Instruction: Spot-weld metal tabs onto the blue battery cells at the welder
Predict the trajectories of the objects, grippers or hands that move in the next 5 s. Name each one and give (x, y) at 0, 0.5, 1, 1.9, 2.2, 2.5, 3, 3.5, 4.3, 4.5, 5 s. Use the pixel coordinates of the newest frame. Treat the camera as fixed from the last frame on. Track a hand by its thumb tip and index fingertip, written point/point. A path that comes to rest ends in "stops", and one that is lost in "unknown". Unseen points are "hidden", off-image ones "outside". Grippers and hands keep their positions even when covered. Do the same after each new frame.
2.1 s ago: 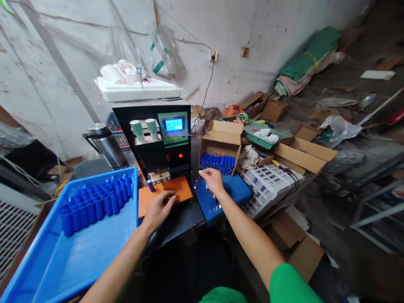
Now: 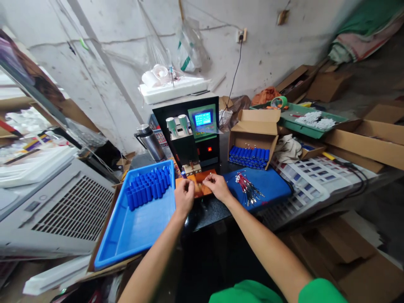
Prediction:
blue battery cell: (184, 176) (184, 177) (193, 178) (194, 179) stops
left hand: (193, 182)/(194, 187) (189, 177)/(189, 175) (199, 181)/(198, 180) (199, 182)/(200, 178) (199, 182)/(200, 178) (199, 182)/(200, 178) (200, 182)/(200, 177) (200, 182)/(200, 178) (197, 188)/(198, 190) (200, 187)/(201, 190) (201, 192)/(203, 180)
right hand: (204, 180)/(205, 183) (206, 177)/(208, 180) (207, 176)/(208, 179) (198, 173)/(198, 175) (198, 173)/(198, 176) (198, 173)/(198, 176) (199, 173)/(198, 175) (201, 178)/(203, 182) (200, 183)/(201, 184) (200, 184)/(201, 185) (207, 176)/(208, 179)

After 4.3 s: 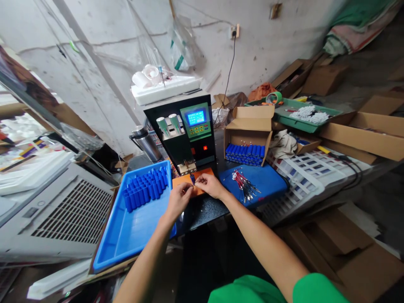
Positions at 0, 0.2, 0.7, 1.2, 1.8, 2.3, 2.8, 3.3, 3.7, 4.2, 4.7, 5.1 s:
blue battery cell: (193, 179) (193, 179) (193, 178) (187, 182) (191, 178) (191, 179) (191, 179) (190, 179) (190, 180) (191, 180) (200, 178) (241, 150)
wire lead with metal tabs: (194, 185) (195, 185) (201, 178) (201, 177) (200, 176) (195, 174) (194, 175) (194, 175) (194, 175) (194, 176) (197, 178) (240, 144)
left hand: (193, 187)/(194, 189) (196, 186)/(197, 189) (197, 192)/(199, 179) (192, 181)/(192, 179) (196, 179)/(195, 182) (195, 180)/(197, 178) (195, 181)/(197, 179) (195, 181)/(197, 178) (195, 181)/(197, 179) (195, 181)/(197, 179) (199, 183)/(197, 179) (200, 182)/(200, 180)
right hand: (196, 183)/(197, 183) (196, 184)/(197, 185) (203, 175)/(204, 178) (203, 173)/(204, 176) (201, 173)/(202, 176) (196, 173)/(196, 175) unknown

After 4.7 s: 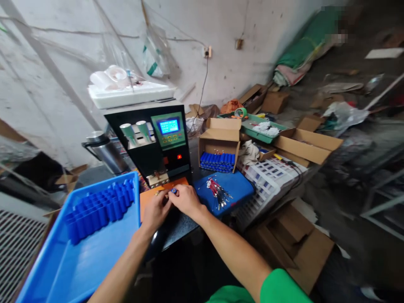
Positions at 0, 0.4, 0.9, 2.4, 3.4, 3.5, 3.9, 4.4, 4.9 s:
blue battery cell: (175, 192) (216, 160) hidden hidden hidden hidden hidden hidden hidden
wire lead with metal tabs: (171, 192) (215, 155) hidden hidden hidden hidden hidden hidden hidden
wire lead with metal tabs: hidden hidden hidden (199, 191) (168, 201) (168, 200) (171, 200) stops
blue battery cell: hidden hidden hidden hidden hidden hidden hidden (98, 223) (114, 222)
left hand: (174, 198)/(172, 194) (175, 197)/(175, 195) (176, 197)/(177, 197) (176, 202)/(177, 194) (167, 197)/(166, 204) (167, 197)/(166, 203) (151, 199)/(155, 203) (107, 221)/(104, 214) (121, 224)/(118, 215)
right hand: (171, 192)/(174, 195) (213, 160)/(212, 155) (220, 159)/(218, 158) (200, 193)/(196, 196) (169, 198)/(171, 199) (170, 199)/(172, 199) (171, 198)/(175, 200) stops

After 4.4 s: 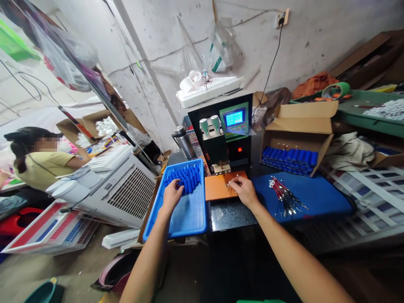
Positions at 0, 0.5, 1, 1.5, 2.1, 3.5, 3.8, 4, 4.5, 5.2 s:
wire lead with metal tabs: (229, 183) (229, 182) (232, 178) (232, 177) (232, 172) (228, 170) (228, 171) (228, 173) (232, 176) (228, 180)
blue battery cell: (179, 184) (187, 187) (208, 174) (223, 176) stops
left hand: (183, 185)/(182, 180) (191, 190)/(190, 183) (213, 176)/(207, 170) (229, 179)/(228, 179) (231, 178)/(230, 176) (229, 178)/(229, 176) (229, 178)/(229, 176) (230, 178)/(229, 177) (223, 181)/(223, 184) (226, 182)/(226, 183)
right hand: (230, 181)/(231, 185) (229, 182)/(230, 185) (233, 175)/(234, 179) (234, 173)/(234, 177) (233, 170)/(233, 173) (227, 170)/(227, 172) (228, 170)/(228, 173) (229, 174)/(230, 178) (233, 171)/(235, 178) (230, 178)/(230, 179)

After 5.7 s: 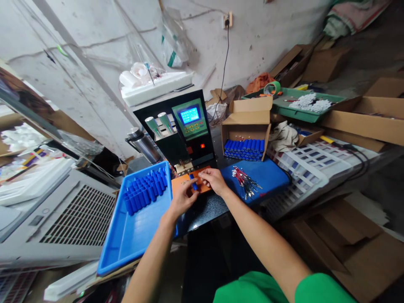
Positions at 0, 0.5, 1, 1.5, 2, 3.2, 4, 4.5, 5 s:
left hand: (197, 191)/(198, 179) (194, 181)/(194, 181) stops
right hand: (199, 174)/(201, 178) (199, 172)/(202, 176) (195, 172)/(196, 177) (191, 173)/(192, 177) stops

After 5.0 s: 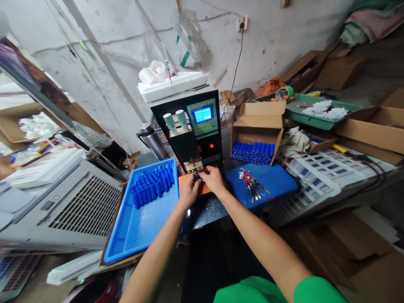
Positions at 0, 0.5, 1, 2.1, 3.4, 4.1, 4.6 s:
wire lead with metal tabs: (199, 172) (200, 173) (200, 173) (200, 175) (201, 179) (249, 141) hidden
blue battery cell: (196, 177) (197, 178) (197, 178) (197, 177) (205, 180) (251, 145) hidden
right hand: (200, 171)/(201, 176) (200, 172)/(201, 176) (200, 173)/(201, 177) (200, 179)/(200, 178) (202, 179)/(203, 182) (250, 146)/(247, 142) (247, 153)/(246, 152)

